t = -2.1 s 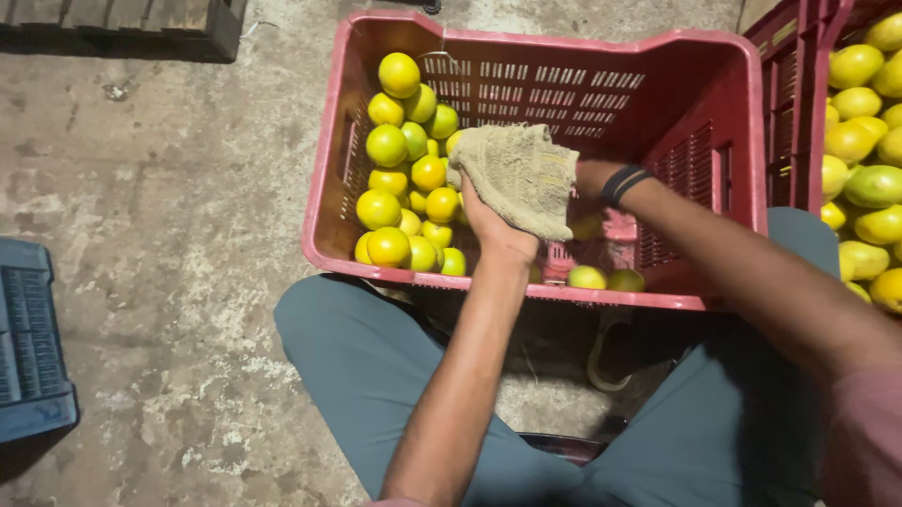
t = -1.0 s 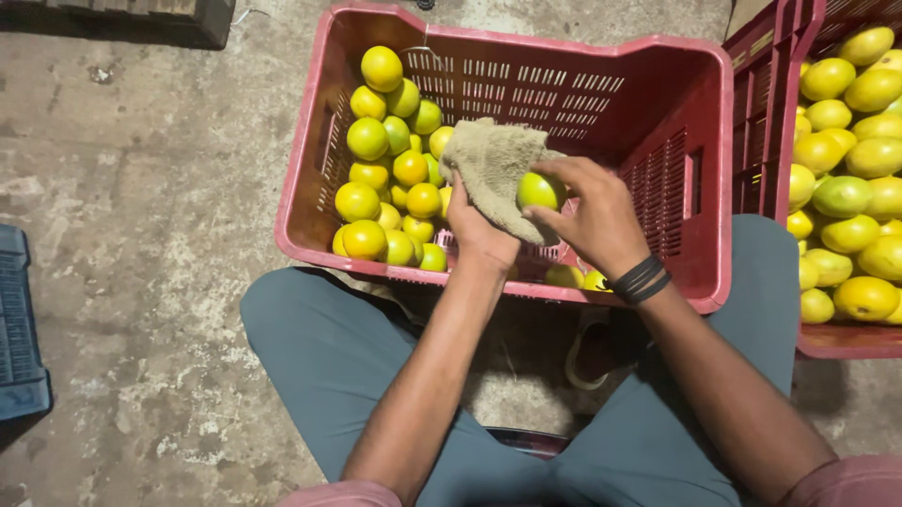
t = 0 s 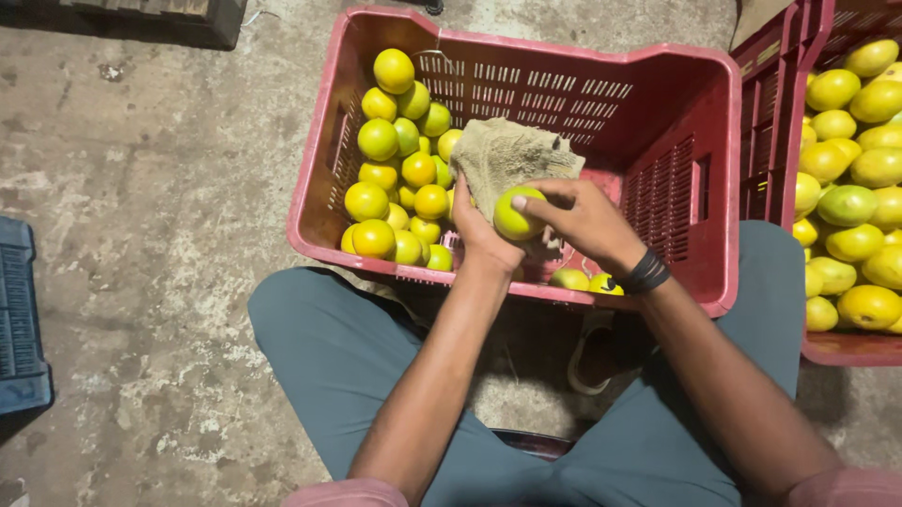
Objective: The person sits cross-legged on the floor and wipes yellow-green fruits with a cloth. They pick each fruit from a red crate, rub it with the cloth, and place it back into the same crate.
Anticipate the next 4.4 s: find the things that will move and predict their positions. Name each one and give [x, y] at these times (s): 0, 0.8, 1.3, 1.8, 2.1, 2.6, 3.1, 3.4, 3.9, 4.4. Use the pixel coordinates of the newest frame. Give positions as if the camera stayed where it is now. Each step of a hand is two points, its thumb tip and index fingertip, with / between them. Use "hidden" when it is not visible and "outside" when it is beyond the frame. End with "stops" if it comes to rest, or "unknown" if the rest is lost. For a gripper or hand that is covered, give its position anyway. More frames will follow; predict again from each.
beige cloth: [510, 161] [503, 162] [512, 160] [510, 159] [496, 175] [506, 164] [511, 161] [487, 167] stops
yellow-green citrus fruit: [519, 213] [530, 189] [520, 217] [529, 211] [527, 182] [522, 196] [524, 212] [519, 184] [525, 180] [521, 189]
right hand: [519, 203]/[512, 195] [531, 200]/[538, 159] [519, 222]/[511, 189] [516, 212]/[508, 193] [526, 186]/[539, 159] [537, 175]/[543, 186] [518, 186]/[527, 190] [516, 206]/[520, 156] [531, 193]/[534, 154] [531, 176]/[534, 160]

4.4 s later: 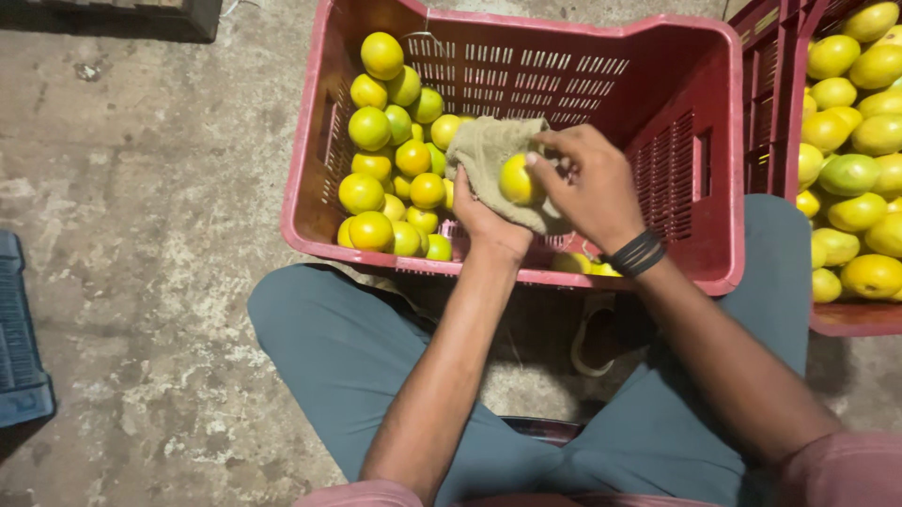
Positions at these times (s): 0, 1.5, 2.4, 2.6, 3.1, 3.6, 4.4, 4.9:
beige cloth: [490, 158] [498, 155] [497, 153] [513, 147] [494, 150] [496, 150] [509, 135] [504, 137]
yellow-green citrus fruit: [523, 179] [528, 193] [531, 184] [527, 209] [531, 182] [532, 182] [514, 197] [530, 181]
left hand: [461, 169]/[497, 140] [463, 155]/[506, 135] [463, 161]/[503, 137] [463, 161]/[499, 137] [459, 163]/[494, 132] [462, 163]/[500, 135] [458, 158]/[499, 135] [470, 151]/[508, 127]
right hand: [533, 165]/[535, 149] [523, 203]/[519, 169] [522, 199]/[521, 157] [515, 217]/[503, 183] [520, 200]/[518, 158] [523, 194]/[523, 154] [525, 218]/[509, 162] [521, 201]/[519, 148]

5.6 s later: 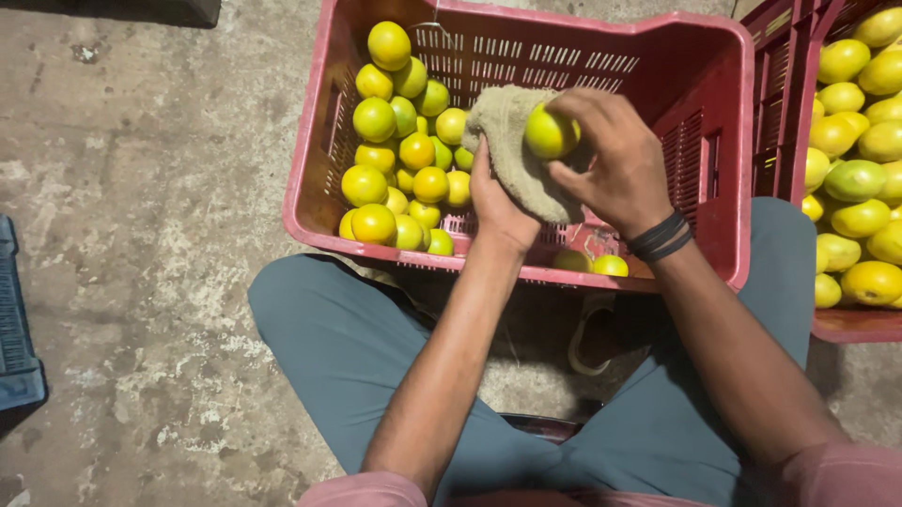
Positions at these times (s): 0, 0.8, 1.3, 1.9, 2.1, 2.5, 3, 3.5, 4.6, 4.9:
beige cloth: [510, 144] [517, 129] [505, 131] [493, 134] [497, 137] [492, 133] [512, 129] [504, 120] [533, 151] [561, 184]
yellow-green citrus fruit: [551, 131] [524, 162] [538, 158] [523, 170] [532, 172] [527, 169] [559, 124] [545, 127] outside hidden
left hand: [481, 137]/[520, 113] [474, 139]/[518, 116] [481, 141]/[522, 120] [468, 148]/[504, 126] [469, 146]/[504, 123] [466, 144]/[501, 119] [479, 134]/[518, 109] [481, 129]/[522, 104] [486, 139]/[522, 126] [528, 157]/[566, 145]
right hand: [551, 159]/[557, 100] [540, 164]/[547, 110] [538, 179]/[541, 127] [530, 185]/[522, 154] [533, 189]/[523, 142] [531, 184]/[523, 150] [539, 156]/[561, 101] [539, 158]/[546, 106] [846, 98]/outside [663, 59]/outside

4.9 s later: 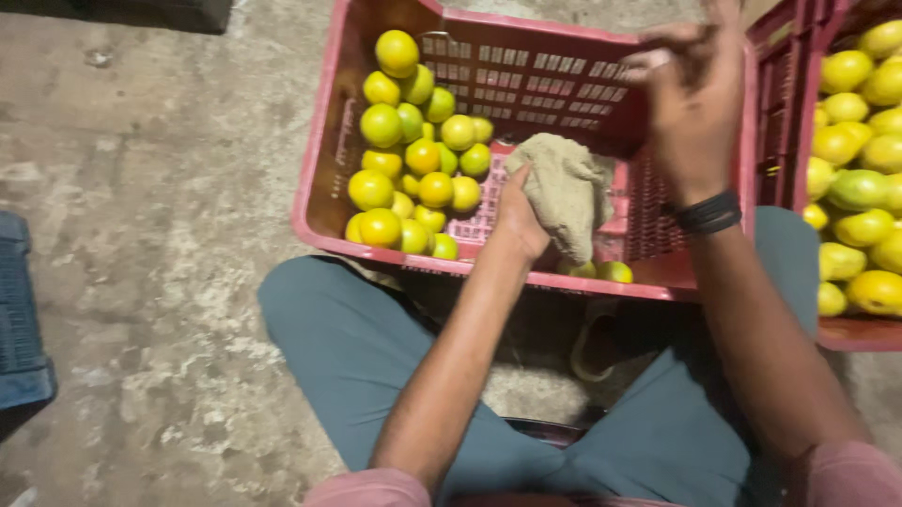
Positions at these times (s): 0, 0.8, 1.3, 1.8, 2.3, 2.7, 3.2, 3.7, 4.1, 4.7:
beige cloth: [561, 189] [561, 166] [519, 160] [506, 160] [505, 153] [525, 147] [505, 153] [521, 143] [506, 146] [506, 146]
yellow-green citrus fruit: [381, 125] [389, 130] [541, 201] [538, 193] [542, 167] [528, 202] [537, 182] [539, 187] [539, 171] [541, 175]
left hand: [529, 161]/[566, 151] [496, 164]/[538, 146] [482, 158]/[516, 138] [470, 161]/[507, 141] [471, 153]/[514, 130] [478, 154]/[530, 149] [470, 160]/[507, 139] [477, 151]/[519, 134] stops
right hand: [661, 68]/[707, 7] [427, 164]/[403, 129] [543, 215]/[549, 169] [541, 207]/[547, 167] [549, 176]/[560, 149] [536, 191]/[533, 169] [543, 185]/[543, 153] [538, 182]/[539, 171] [532, 192]/[543, 148] [543, 190]/[543, 151]

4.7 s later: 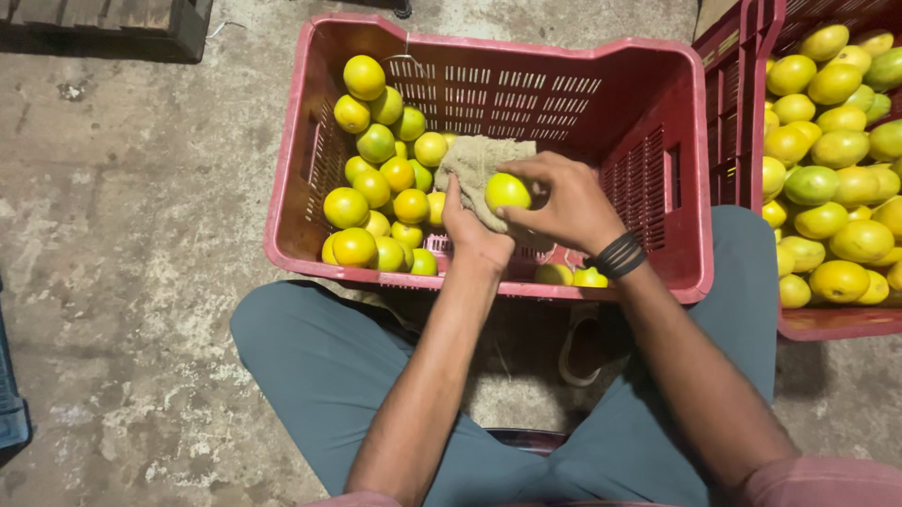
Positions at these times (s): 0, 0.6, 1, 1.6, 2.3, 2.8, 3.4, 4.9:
beige cloth: [476, 166] [473, 170] [484, 164] [496, 164] [478, 169] stops
yellow-green citrus fruit: [507, 194] [504, 185] [511, 202] [514, 213] [508, 188] stops
right hand: [508, 209]/[507, 171] [502, 208]/[504, 160] [524, 193]/[518, 162] [520, 191]/[523, 197] [511, 187]/[513, 148] [518, 174]/[519, 145] [517, 193]/[524, 146] [498, 200]/[509, 154]

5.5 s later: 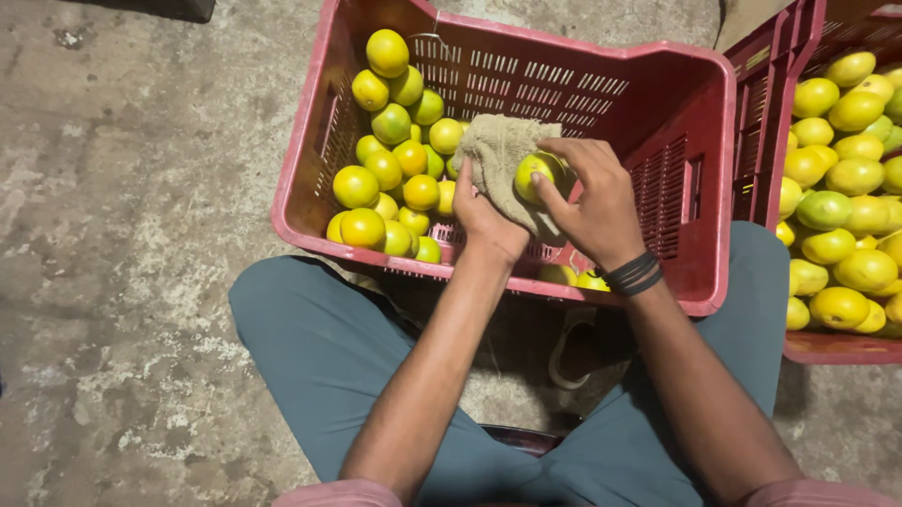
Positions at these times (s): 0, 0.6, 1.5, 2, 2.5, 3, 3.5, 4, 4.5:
beige cloth: [502, 158] [510, 165] [506, 167] [516, 173] [512, 167] [507, 162] [511, 149] [509, 147] [514, 153]
yellow-green citrus fruit: [538, 177] [547, 158] [542, 164] [553, 149] [549, 152] [541, 158] [536, 185] [534, 185] [551, 184]
left hand: [465, 158]/[503, 134] [477, 156]/[515, 134] [482, 155]/[523, 136] [488, 155]/[533, 142] [483, 153]/[526, 136] [484, 151]/[526, 133] [481, 153]/[525, 134] [482, 153]/[530, 136] [474, 155]/[509, 132]
right hand: [533, 184]/[538, 147] [536, 170]/[553, 130] [538, 189]/[548, 128] [539, 185]/[558, 114] [531, 188]/[548, 130] [540, 189]/[551, 131] [532, 210]/[532, 150] [529, 206]/[538, 151] [545, 210]/[550, 157]

